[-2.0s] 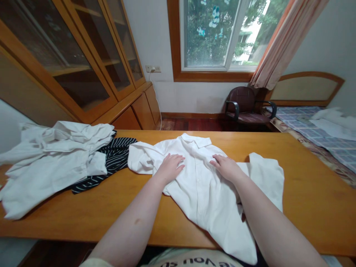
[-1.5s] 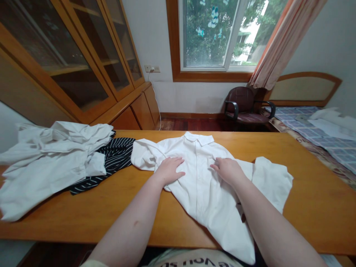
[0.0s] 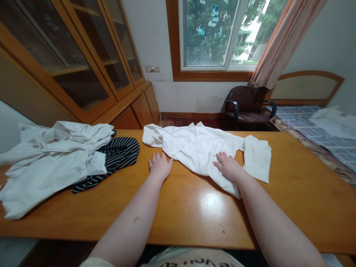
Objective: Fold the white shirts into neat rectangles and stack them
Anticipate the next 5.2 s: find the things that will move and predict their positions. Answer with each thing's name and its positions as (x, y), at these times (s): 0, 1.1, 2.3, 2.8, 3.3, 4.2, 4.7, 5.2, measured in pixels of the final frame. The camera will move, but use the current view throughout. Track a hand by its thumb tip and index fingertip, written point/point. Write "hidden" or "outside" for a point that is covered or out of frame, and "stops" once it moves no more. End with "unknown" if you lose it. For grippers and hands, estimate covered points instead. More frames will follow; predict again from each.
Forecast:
white collared button-up shirt: (204, 151) (202, 143) (203, 144) (201, 145) stops
left hand: (172, 158)/(164, 154) (172, 154)/(171, 148) (179, 161)/(176, 152) (168, 151)/(167, 147) (175, 154)/(172, 147) (171, 150)/(172, 149) (175, 157)/(174, 156) (164, 147)/(166, 148)
right hand: (214, 161)/(216, 156) (219, 159)/(210, 154) (218, 157)/(213, 159) (219, 155)/(218, 159) (218, 153)/(211, 155) (224, 153)/(229, 146) (226, 159)/(225, 161) (220, 155)/(219, 155)

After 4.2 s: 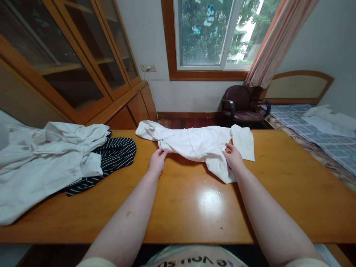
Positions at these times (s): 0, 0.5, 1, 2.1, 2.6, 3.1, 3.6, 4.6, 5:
white collared button-up shirt: (197, 143) (197, 144) (196, 144) (197, 143) (196, 145) (196, 149) (197, 149) (196, 155) (194, 157)
left hand: (169, 150)/(169, 149) (173, 156)/(171, 155) (161, 146)/(163, 147) (167, 157)/(166, 142) (154, 149)/(156, 142) (162, 152)/(158, 150) (157, 146)/(158, 141) (164, 158)/(168, 152) (154, 156)/(151, 153)
right hand: (221, 151)/(225, 144) (223, 158)/(222, 159) (217, 153)/(216, 154) (231, 145)/(231, 140) (228, 147)/(228, 144) (225, 148)/(229, 144) (241, 144)/(240, 142) (224, 148)/(223, 145) (223, 153)/(224, 154)

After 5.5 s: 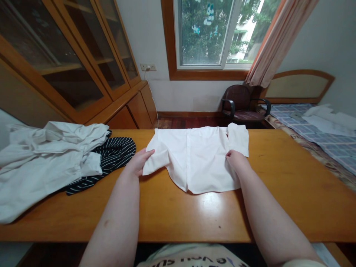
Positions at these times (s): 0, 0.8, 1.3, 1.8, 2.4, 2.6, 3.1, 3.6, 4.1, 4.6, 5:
white collared button-up shirt: (195, 157) (193, 160) (194, 165) (194, 171) (194, 175) (193, 177) (193, 178) (191, 178) (192, 183) (193, 184) (194, 185)
left hand: (157, 152)/(157, 148) (138, 171)/(141, 168) (138, 183)/(140, 183) (136, 191)/(138, 192) (135, 199)/(136, 203) (136, 201)/(135, 205) (147, 177)/(144, 169) (176, 148)/(173, 140) (176, 156)/(172, 146) (175, 163)/(172, 151) (175, 166)/(172, 155)
right hand: (227, 157)/(226, 158) (233, 164)/(232, 164) (237, 177)/(238, 175) (246, 188)/(248, 188) (220, 166)/(223, 160) (199, 155)/(201, 147) (195, 155)/(199, 145) (195, 156)/(199, 145) (195, 161)/(200, 149) (200, 149)/(205, 144) unknown

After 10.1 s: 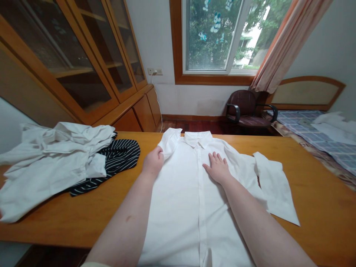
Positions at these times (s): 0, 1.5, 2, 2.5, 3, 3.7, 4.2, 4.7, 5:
left hand: (161, 154)/(163, 154) (169, 161)/(168, 158) (172, 167)/(174, 166) (177, 166)/(183, 166) (188, 177)/(193, 175) (188, 179)/(195, 178) (174, 158)/(177, 157) (154, 157)/(151, 155) (149, 150)/(148, 155)
right hand: (204, 164)/(210, 154) (204, 164)/(210, 154) (205, 164)/(210, 154) (207, 159)/(209, 154) (198, 169)/(198, 156) (200, 166)/(198, 154) (211, 157)/(211, 155) (219, 154)/(221, 153) (224, 156)/(223, 156)

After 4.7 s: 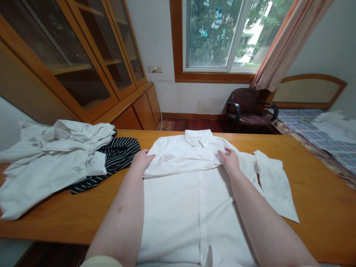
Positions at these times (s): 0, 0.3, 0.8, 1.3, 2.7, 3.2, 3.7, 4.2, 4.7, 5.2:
left hand: (154, 155)/(151, 153) (149, 148)/(148, 153) (151, 148)/(148, 144) (157, 145)/(158, 142) (155, 162)/(155, 155) (152, 163)/(152, 153) (152, 165)/(157, 161) (154, 165)/(162, 161) (157, 165)/(166, 160) (154, 166)/(163, 157)
right hand: (219, 152)/(222, 151) (224, 154)/(224, 154) (226, 152)/(227, 156) (227, 151)/(228, 155) (243, 150)/(243, 152) unknown

